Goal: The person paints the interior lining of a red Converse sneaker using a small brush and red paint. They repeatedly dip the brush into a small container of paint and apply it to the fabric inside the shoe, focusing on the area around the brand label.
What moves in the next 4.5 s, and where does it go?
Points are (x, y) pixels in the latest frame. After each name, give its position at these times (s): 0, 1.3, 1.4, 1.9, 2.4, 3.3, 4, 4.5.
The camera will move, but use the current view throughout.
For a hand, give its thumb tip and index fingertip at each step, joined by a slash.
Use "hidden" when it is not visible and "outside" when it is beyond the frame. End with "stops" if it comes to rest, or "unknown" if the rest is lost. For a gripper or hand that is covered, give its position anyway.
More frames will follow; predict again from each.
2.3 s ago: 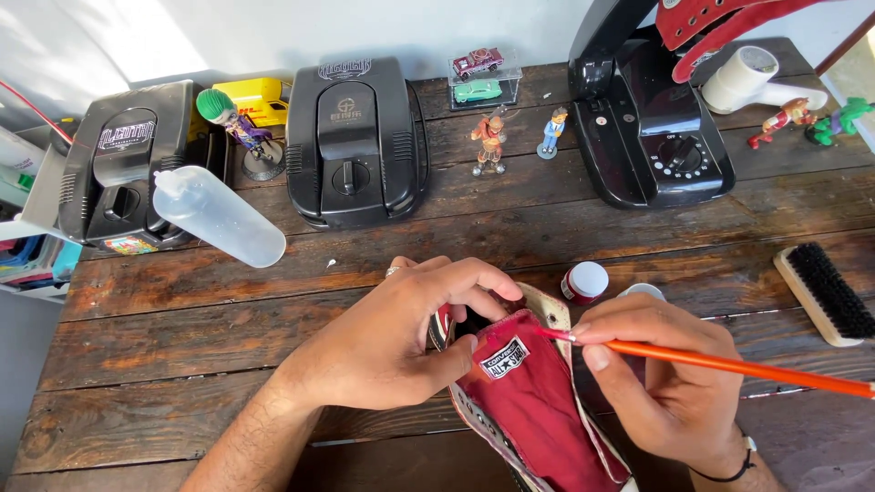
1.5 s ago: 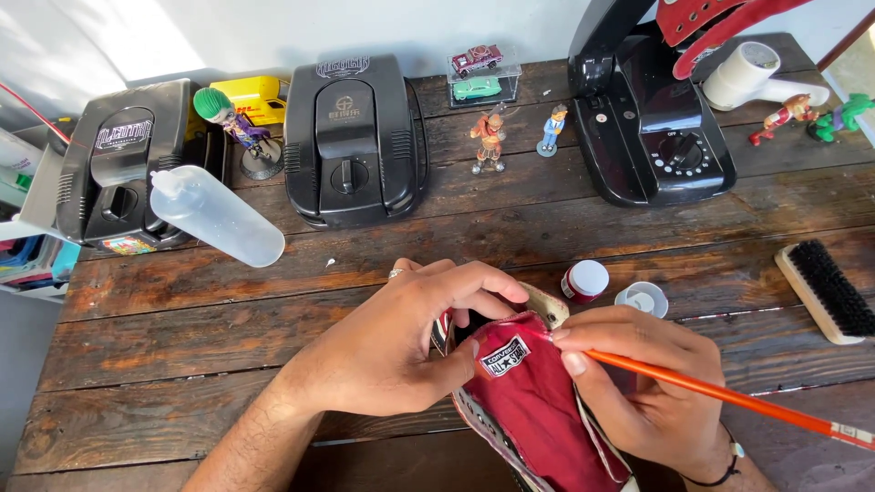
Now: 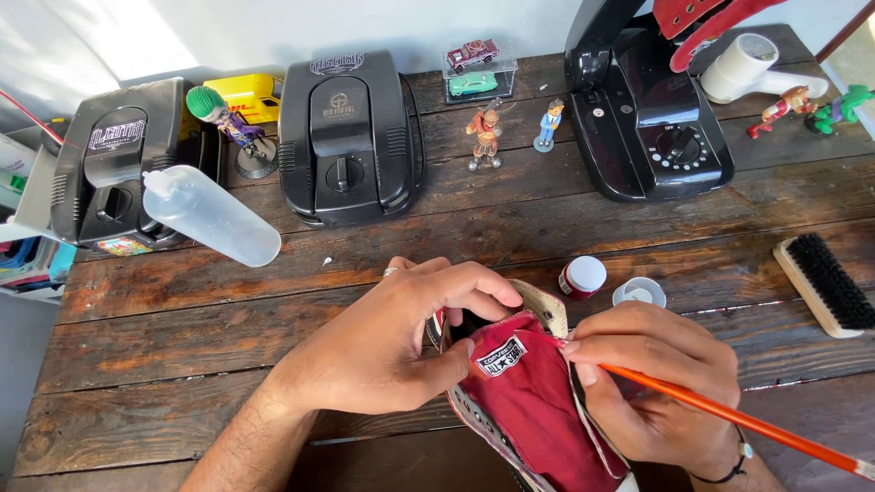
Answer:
orange-handled paintbrush: (731, 415) outside outside outside outside outside outside outside
red Converse sneaker: (533, 400) (559, 422) (557, 421) (554, 421) (541, 427) (492, 410) stops
left hand: (473, 345)/(516, 312) (462, 357)/(461, 366) (466, 356)/(468, 365) (464, 365)/(458, 378) (467, 371)/(451, 382) (440, 352)/(433, 367) stops
right hand: (587, 350)/(572, 357) (758, 377)/(753, 374) (734, 370)/(728, 363) (777, 384)/(772, 378) (779, 389)/(775, 389) (519, 431)/(503, 420) (518, 439)/(505, 432) (530, 446)/(517, 439)

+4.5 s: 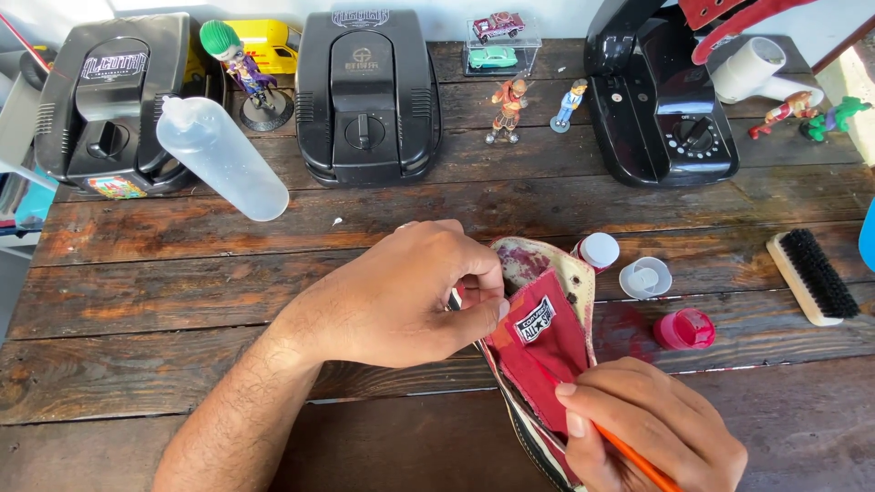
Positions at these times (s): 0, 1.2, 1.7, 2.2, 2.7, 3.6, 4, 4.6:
orange-handled paintbrush: (632, 455) (675, 427) (653, 441) (638, 444) (636, 441) outside outside outside
red Converse sneaker: (540, 362) (542, 365) (542, 366) (538, 364) (538, 358) (584, 368) (598, 367) (595, 363)
left hand: (490, 306)/(476, 321) (493, 309)/(486, 324) (493, 307)/(476, 324) (491, 305)/(478, 325) (496, 304)/(482, 321) (511, 330)/(485, 339) (518, 336)/(505, 346) (513, 327)/(499, 338)
right hand: (578, 397)/(561, 392) (580, 358)/(568, 350) (574, 374)/(561, 362) (573, 381)/(553, 370) (558, 377)/(539, 374) (781, 348)/(775, 349) (729, 335)/(729, 333) (783, 347)/(776, 351)

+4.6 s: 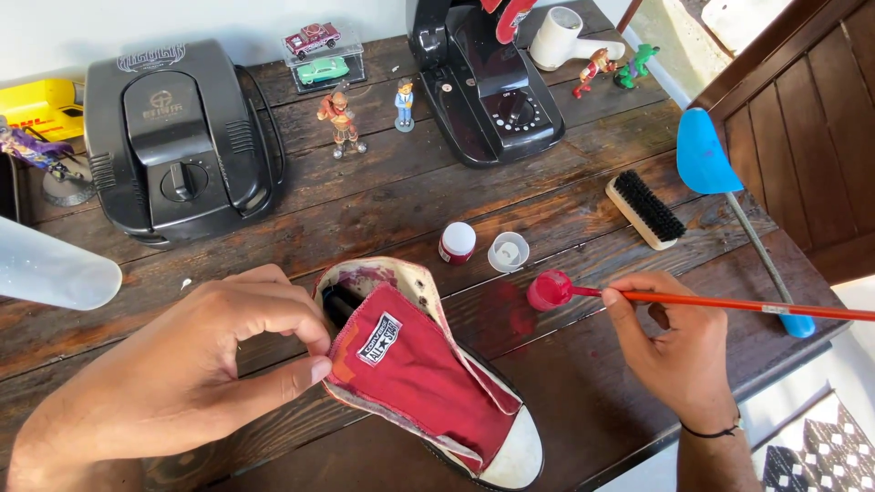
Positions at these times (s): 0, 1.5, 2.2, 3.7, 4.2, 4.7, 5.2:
orange-handled paintbrush: (738, 306) (435, 420) (436, 428) (667, 313) (727, 311) (744, 313) (531, 400)
red Converse sneaker: (427, 372) (361, 375) (366, 372) (399, 373) (429, 370) (422, 366) (385, 373)
left hand: (332, 366)/(326, 379) (300, 358)/(291, 377) (304, 359)/(294, 378) (317, 353)/(315, 376) (331, 334)/(327, 375) (317, 332)/(360, 323) (318, 346)/(363, 337)
right hand: (612, 290)/(609, 294) (375, 397)/(370, 397) (373, 400)/(367, 400) (596, 293)/(604, 283) (581, 295)/(574, 296) (610, 295)/(605, 300) (469, 375)/(465, 370)

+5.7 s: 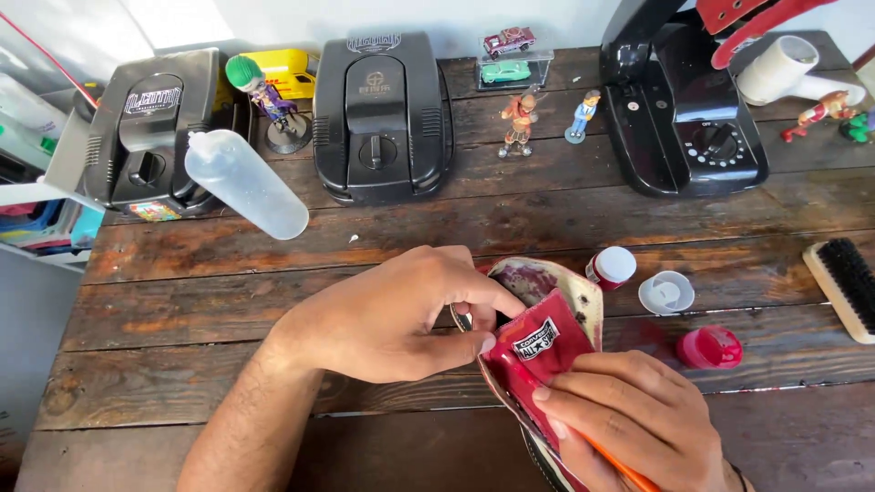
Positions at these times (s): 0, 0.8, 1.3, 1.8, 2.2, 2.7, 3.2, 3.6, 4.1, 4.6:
orange-handled paintbrush: (615, 465) (619, 471) (865, 447) outside outside outside (732, 438) (717, 414) (714, 426) (713, 428)
red Converse sneaker: (543, 369) (544, 370) (576, 389) (586, 392) (585, 388) (590, 386) (557, 384) (551, 379) stops
left hand: (486, 332)/(538, 342) (483, 331)/(538, 341) (503, 334)/(546, 345) (487, 335)/(549, 331) (481, 332)/(544, 321) (515, 334)/(552, 331) (497, 336)/(547, 337) (496, 334)/(540, 326) (491, 331)/(535, 330) (488, 330)/(536, 331)
right hand: (556, 404)/(538, 394) (553, 413)/(538, 405) (736, 391)/(715, 379) (759, 363)/(748, 355) (794, 366)/(782, 362) (782, 390)/(767, 371) (585, 387)/(573, 377) (575, 355)/(565, 360) (562, 373)/(555, 371) (562, 373)/(553, 371)

